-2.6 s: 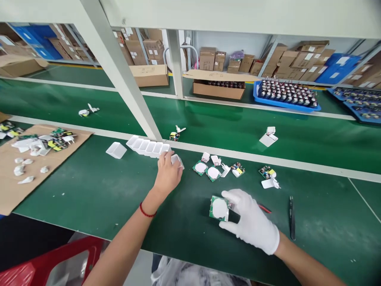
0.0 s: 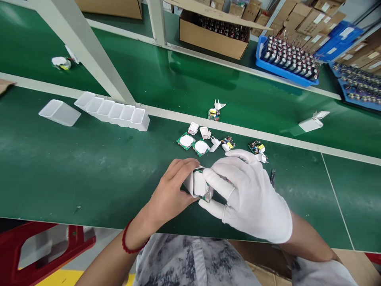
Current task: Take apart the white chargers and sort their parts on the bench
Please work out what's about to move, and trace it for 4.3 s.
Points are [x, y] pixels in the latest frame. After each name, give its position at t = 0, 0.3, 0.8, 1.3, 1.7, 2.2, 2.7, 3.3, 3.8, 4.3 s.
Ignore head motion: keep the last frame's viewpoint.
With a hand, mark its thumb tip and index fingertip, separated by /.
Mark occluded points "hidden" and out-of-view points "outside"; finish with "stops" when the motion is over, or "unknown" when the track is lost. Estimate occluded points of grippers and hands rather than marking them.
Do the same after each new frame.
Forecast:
white charger shell: [194, 183] [195, 182] [212, 187] [212, 189] [221, 195] [231, 189] [325, 156] [322, 117] [346, 127] [346, 127]
green circuit board with white pad: [201, 184] [198, 183] [212, 187] hidden hidden hidden hidden hidden hidden hidden
white charger shell: hidden hidden hidden hidden [185, 124] [185, 124] [185, 124] [185, 124] [186, 122] [185, 193]
green circuit board with white pad: [214, 114] [214, 114] [214, 114] [214, 114] [214, 114] [214, 114] [214, 114] [214, 114] [343, 109] [269, 147]
left hand: [198, 183]/[202, 167] [205, 186]/[200, 166] [212, 196]/[212, 169] [205, 190]/[208, 171] [209, 188]/[213, 174] [213, 175]/[213, 166] [243, 183]/[234, 162] [202, 162]/[203, 158] [189, 128]/[189, 129] [181, 185]/[186, 188]
right hand: [206, 188]/[210, 185] [201, 203]/[201, 173] [210, 195]/[199, 175] [210, 198]/[202, 193] [214, 192]/[199, 177] [230, 191]/[211, 179] [269, 157]/[266, 159] [299, 126]/[311, 128] [286, 127]/[296, 122] [281, 149]/[278, 121]

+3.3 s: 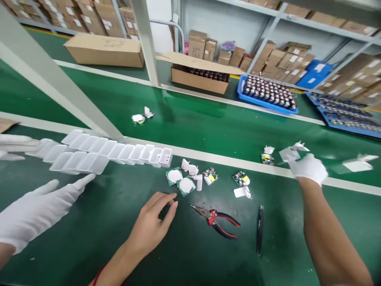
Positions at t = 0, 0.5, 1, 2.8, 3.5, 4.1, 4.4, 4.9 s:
white charger shell: [289, 154] outside stops
white charger shell: [166, 156] [167, 155] [153, 242] [163, 235] [165, 238] [171, 234] [172, 230] [186, 221]
green circuit board with white pad: [267, 159] [274, 159] [237, 186] hidden [171, 239] hidden hidden hidden
left hand: [173, 202]/[177, 196] [166, 163]/[168, 162] [148, 232]/[152, 236] [163, 241]/[171, 212] [171, 246]/[174, 214] [165, 230]/[176, 208] [168, 220]/[177, 204] [180, 207]/[187, 197]
right hand: [281, 155]/[295, 157] [270, 156]/[279, 150] [248, 191]/[248, 158] unknown

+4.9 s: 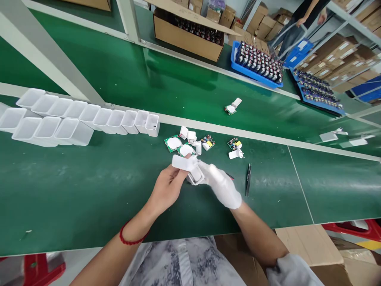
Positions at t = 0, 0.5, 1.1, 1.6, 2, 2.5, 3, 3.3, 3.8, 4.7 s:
white charger shell: [196, 173] [252, 127] [279, 121] stops
white charger shell: [153, 124] [153, 124] [155, 123] [153, 167] [163, 183] [166, 187] [171, 186] [172, 186] [175, 193] [155, 198]
green circuit board with white pad: [230, 109] [230, 109] [248, 112] [242, 113] [181, 181] [176, 185] [179, 186] [179, 186] hidden hidden
left hand: [188, 164]/[191, 158] [182, 144]/[177, 131] [158, 133]/[157, 136] [156, 175]/[152, 157] [171, 190]/[170, 169] [174, 192]/[173, 171] [180, 192]/[180, 172] [184, 194]/[177, 174] [173, 188]/[182, 176] [162, 192]/[172, 180]
right hand: [205, 168]/[191, 159] [249, 127]/[255, 118] [259, 119]/[254, 109] [241, 123]/[241, 112] [186, 192]/[179, 164] [186, 186]/[184, 179] [185, 187]/[183, 182] [191, 196]/[188, 165] [176, 195]/[170, 182] [165, 194]/[161, 181]

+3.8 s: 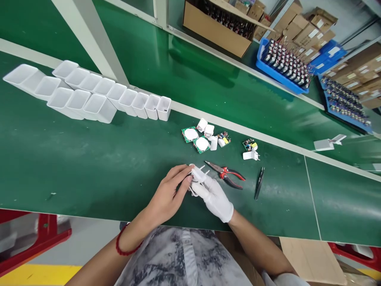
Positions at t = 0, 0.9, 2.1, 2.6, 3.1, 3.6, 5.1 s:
white charger shell: [196, 182] [169, 183] [225, 154] [250, 94] [310, 121] stops
white charger shell: [164, 108] [164, 108] [164, 108] [164, 108] [166, 107] [186, 168] [205, 185]
green circuit board with white pad: [224, 139] [224, 139] [224, 139] [224, 139] [224, 139] [237, 140] [219, 188]
left hand: [190, 177]/[198, 167] [180, 179]/[190, 169] [191, 157]/[198, 153] [158, 123]/[159, 111] [169, 115]/[169, 116] [192, 179]/[190, 173] [208, 194]/[215, 166]
right hand: [193, 184]/[185, 171] [184, 181]/[179, 168] [226, 155]/[214, 150] [248, 101]/[256, 96] [233, 138]/[232, 118] [231, 145]/[230, 136] [219, 209]/[232, 169]

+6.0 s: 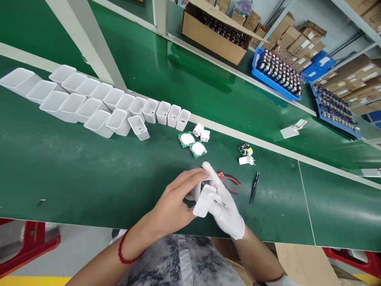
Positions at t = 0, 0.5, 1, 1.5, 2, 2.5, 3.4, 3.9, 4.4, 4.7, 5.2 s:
white charger shell: [202, 193] [198, 190] [192, 178] [196, 178] [208, 172] [235, 157] [239, 151] [235, 158] [228, 169] [217, 177] [207, 163]
black tweezers: [255, 188] [255, 188] [255, 188] [255, 188] [255, 188] [255, 188] [255, 188] [255, 188] [255, 188] [255, 188] [267, 177]
left hand: [203, 199]/[210, 177] [191, 184]/[201, 174] [187, 175]/[194, 169] [190, 175]/[197, 171] [205, 170]/[206, 162] [194, 162]/[196, 165] [193, 184]/[201, 184] [206, 181]/[211, 173] [225, 175]/[224, 161] [228, 186]/[223, 163] [211, 151]/[212, 149]

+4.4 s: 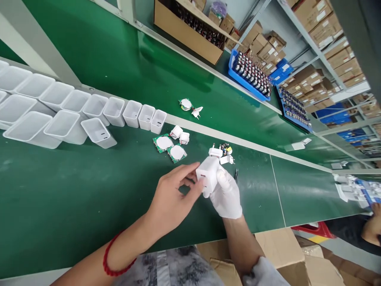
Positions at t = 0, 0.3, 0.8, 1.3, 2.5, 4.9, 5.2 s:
white charger shell: [208, 174] [201, 185] [189, 173] [186, 158] [217, 168] [255, 131] [255, 131]
black tweezers: [236, 174] [236, 174] [245, 175] [197, 184] [247, 166] hidden [257, 179]
white charger shell: [99, 133] [99, 133] [99, 133] [99, 133] [99, 133] [105, 151] [126, 179]
green circuit board with white pad: [186, 104] [186, 104] [186, 104] [186, 104] [186, 104] [248, 155] [200, 177]
left hand: [204, 182]/[203, 166] [208, 193]/[203, 167] [187, 158]/[189, 154] [171, 132]/[184, 137] [212, 153]/[205, 141] [110, 159]/[111, 161] [134, 212]/[120, 187]
right hand: [217, 170]/[206, 168] [212, 187]/[207, 175] [243, 181]/[240, 175] [220, 194]/[199, 179] [229, 167]/[227, 152] [245, 164]/[250, 146] [199, 187]/[200, 162]

